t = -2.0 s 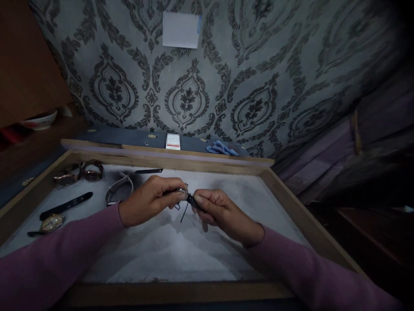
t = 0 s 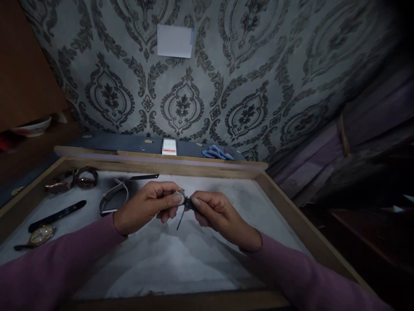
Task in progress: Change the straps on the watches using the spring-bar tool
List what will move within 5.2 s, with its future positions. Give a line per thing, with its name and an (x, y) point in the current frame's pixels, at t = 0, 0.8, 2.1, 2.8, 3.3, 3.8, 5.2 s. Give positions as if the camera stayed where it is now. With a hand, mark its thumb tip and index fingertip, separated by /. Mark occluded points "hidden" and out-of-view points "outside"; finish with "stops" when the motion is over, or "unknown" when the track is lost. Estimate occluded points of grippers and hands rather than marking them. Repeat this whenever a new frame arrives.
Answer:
silver round watch case: (179, 198) (180, 198) (179, 201) (179, 209) stops
black strap with tan underside: (190, 204) (190, 204) (190, 208) (190, 215) stops
left hand: (186, 196)/(181, 207) (186, 195)/(183, 206) (186, 201)/(181, 212) (187, 208)/(179, 218) (187, 210)/(183, 220) (185, 208)/(182, 218) (187, 211)/(182, 220)
right hand: (192, 198)/(192, 218) (192, 198)/(195, 219) (190, 202)/(197, 221) (191, 213)/(197, 227) (195, 214)/(202, 229) (190, 209)/(198, 225) (191, 213)/(199, 227)

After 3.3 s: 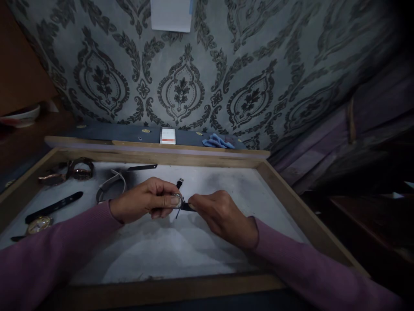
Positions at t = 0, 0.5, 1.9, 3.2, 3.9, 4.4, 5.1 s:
silver round watch case: (177, 200) (177, 198) (178, 199) (179, 192) stops
black strap with tan underside: (188, 206) (188, 205) (188, 206) (190, 197) (194, 197) (193, 199) (189, 196)
left hand: (185, 200)/(181, 210) (183, 198)/(181, 208) (186, 201)/(180, 210) (187, 192)/(179, 198) (183, 195)/(185, 196) (181, 192)/(171, 207) (186, 190)/(178, 204)
right hand: (194, 204)/(201, 218) (188, 199)/(196, 215) (189, 203)/(198, 217) (193, 188)/(200, 207) (190, 187)/(191, 202) (199, 185)/(190, 192) (194, 190)/(190, 206)

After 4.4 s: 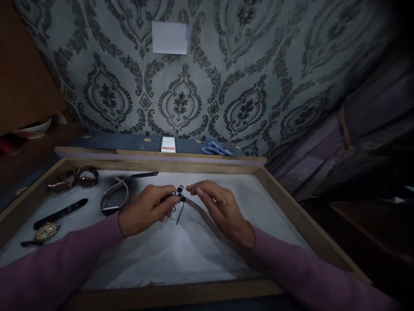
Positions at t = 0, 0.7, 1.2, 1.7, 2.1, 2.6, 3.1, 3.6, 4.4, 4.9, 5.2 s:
black strap with tan underside: (192, 204) (188, 200) (186, 201) (195, 201) (190, 195) (188, 199) (187, 198) (186, 203) stops
left hand: (180, 197)/(171, 212) (185, 195)/(178, 209) (182, 197)/(173, 215) (181, 197)/(174, 210) (182, 196)/(176, 207) (183, 194)/(174, 208) (185, 195)/(175, 207) (186, 201)/(179, 203) (183, 192)/(179, 205) (185, 193)/(181, 202) (185, 194)/(181, 202)
right hand: (197, 190)/(189, 198) (192, 195)/(189, 211) (188, 204)/(183, 213) (198, 186)/(192, 193) (194, 195)/(185, 193) (192, 196)/(184, 197) (190, 197)/(181, 198) (190, 203)/(181, 203) (189, 201)/(179, 199) stops

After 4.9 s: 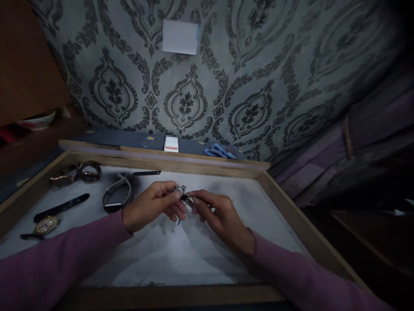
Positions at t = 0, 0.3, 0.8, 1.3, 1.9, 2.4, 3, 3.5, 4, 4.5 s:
right hand: (194, 200)/(183, 198) (194, 201)/(182, 200) (197, 202)/(184, 196) (196, 199)/(184, 194) (196, 197)/(184, 196) (195, 197)/(184, 196) (195, 196)/(185, 195) (193, 196)/(184, 195) (193, 195)/(184, 197) (196, 197)/(196, 206)

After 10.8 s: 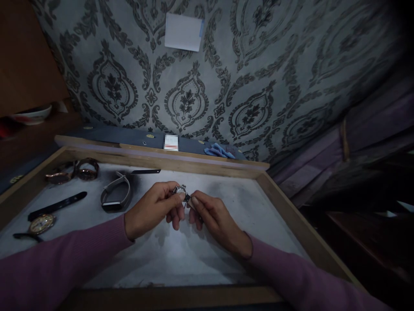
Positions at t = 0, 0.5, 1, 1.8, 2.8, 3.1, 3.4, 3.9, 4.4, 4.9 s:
silver round watch case: (181, 193) (180, 196) (180, 196) (181, 198) (183, 198) (181, 190) (180, 190) (181, 192) (178, 182) (184, 203)
black strap with tan underside: (190, 200) (190, 204) (189, 203) (191, 205) (192, 205) (191, 200) (193, 200) (194, 200) (176, 217) (160, 238)
left hand: (196, 194)/(185, 205) (191, 199)/(182, 210) (191, 199)/(181, 209) (195, 201)/(182, 211) (194, 200)/(181, 212) (193, 195)/(182, 204) (191, 190)/(184, 197) (191, 195)/(186, 196) (188, 188)/(180, 189) (180, 210)/(185, 204)
right hand: (191, 198)/(194, 217) (191, 201)/(198, 216) (192, 203)/(196, 215) (197, 205)/(198, 217) (198, 204)/(197, 216) (194, 197)/(198, 213) (194, 194)/(197, 209) (195, 192)/(200, 209) (192, 197)/(189, 210) (189, 199)/(188, 207)

